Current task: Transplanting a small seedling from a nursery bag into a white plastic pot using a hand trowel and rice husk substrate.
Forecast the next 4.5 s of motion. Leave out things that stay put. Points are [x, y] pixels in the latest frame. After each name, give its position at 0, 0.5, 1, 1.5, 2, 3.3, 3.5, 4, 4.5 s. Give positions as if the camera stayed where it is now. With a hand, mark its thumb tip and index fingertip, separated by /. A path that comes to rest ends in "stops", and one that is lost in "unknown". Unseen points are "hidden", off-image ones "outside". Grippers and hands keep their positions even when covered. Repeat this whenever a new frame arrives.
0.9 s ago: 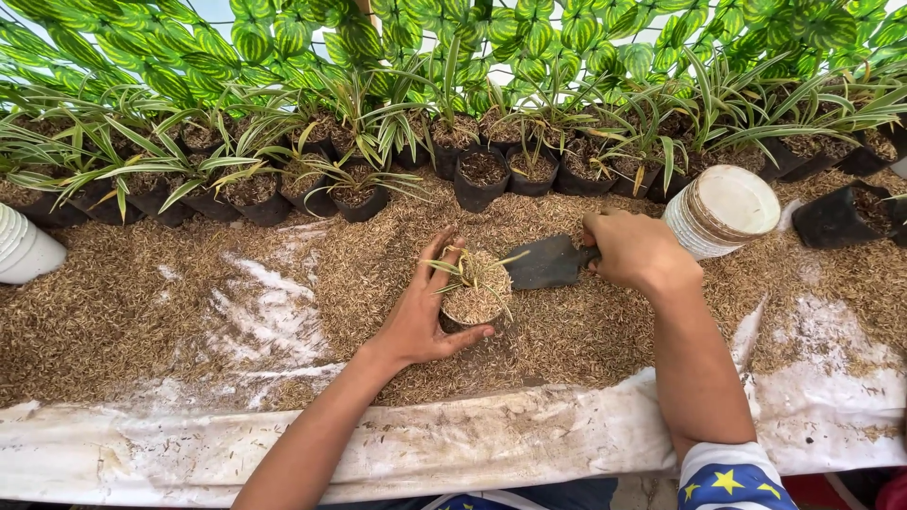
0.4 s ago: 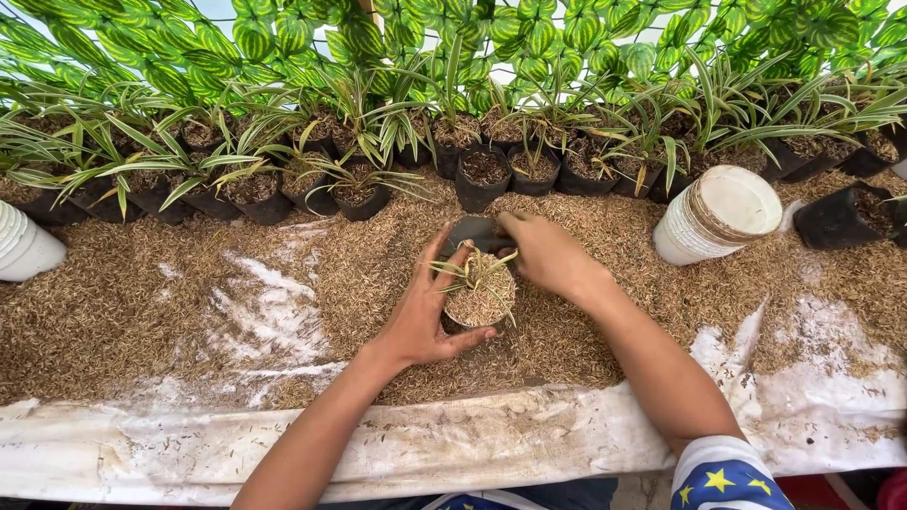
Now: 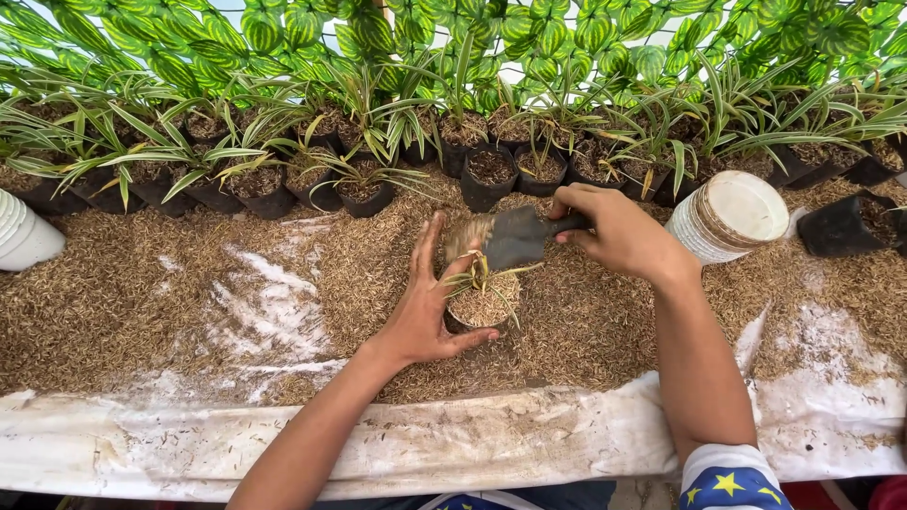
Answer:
black hand trowel: [530, 234] [551, 264] [572, 262] [572, 262] [572, 262] [572, 262] [572, 262] [556, 263] [549, 256]
left hand: [500, 336]/[482, 241] [499, 338]/[484, 245] [501, 331]/[474, 240] [490, 315]/[457, 227] [455, 194]/[441, 186] [463, 223]/[460, 209] [453, 208]/[439, 201] [464, 216]/[441, 224] [461, 222]/[450, 212]
right hand: [566, 242]/[558, 225] [582, 276]/[584, 267] [503, 258]/[503, 263] [499, 230]/[504, 247] [516, 258]/[518, 264] [513, 262]/[520, 267] [513, 260]/[520, 263] [553, 255]/[549, 259] [510, 345]/[483, 256]

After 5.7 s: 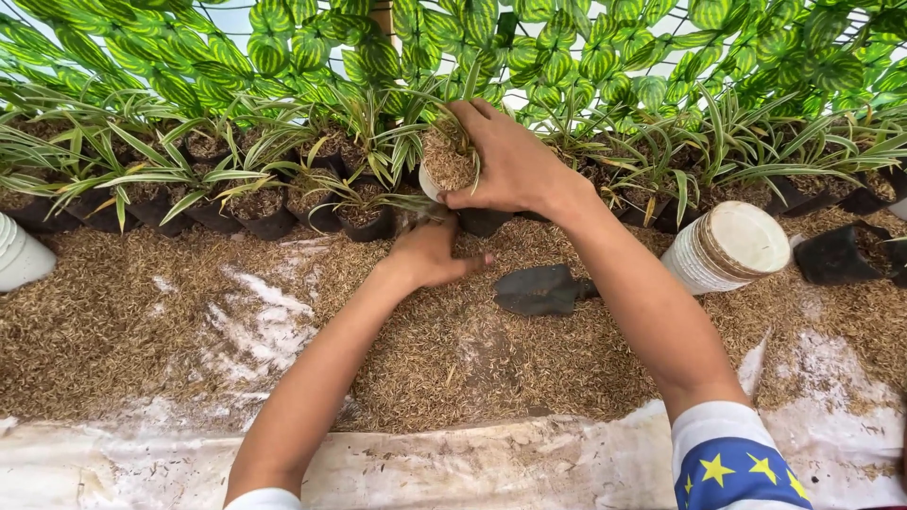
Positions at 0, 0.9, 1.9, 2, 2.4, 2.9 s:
white plastic pot with seedling and rice husk: [449, 163] [410, 202] [414, 202] [415, 201] [423, 202] [427, 204]
left hand: [493, 264]/[457, 227] [388, 188]/[369, 165] [420, 264]/[388, 218] [419, 267]/[387, 223] [430, 269]/[387, 213] [414, 276]/[392, 237]
right hand: [437, 206]/[447, 104] [408, 237]/[408, 168] [396, 232]/[416, 161] [398, 232]/[414, 169] [408, 218]/[424, 164] [542, 191]/[517, 164]

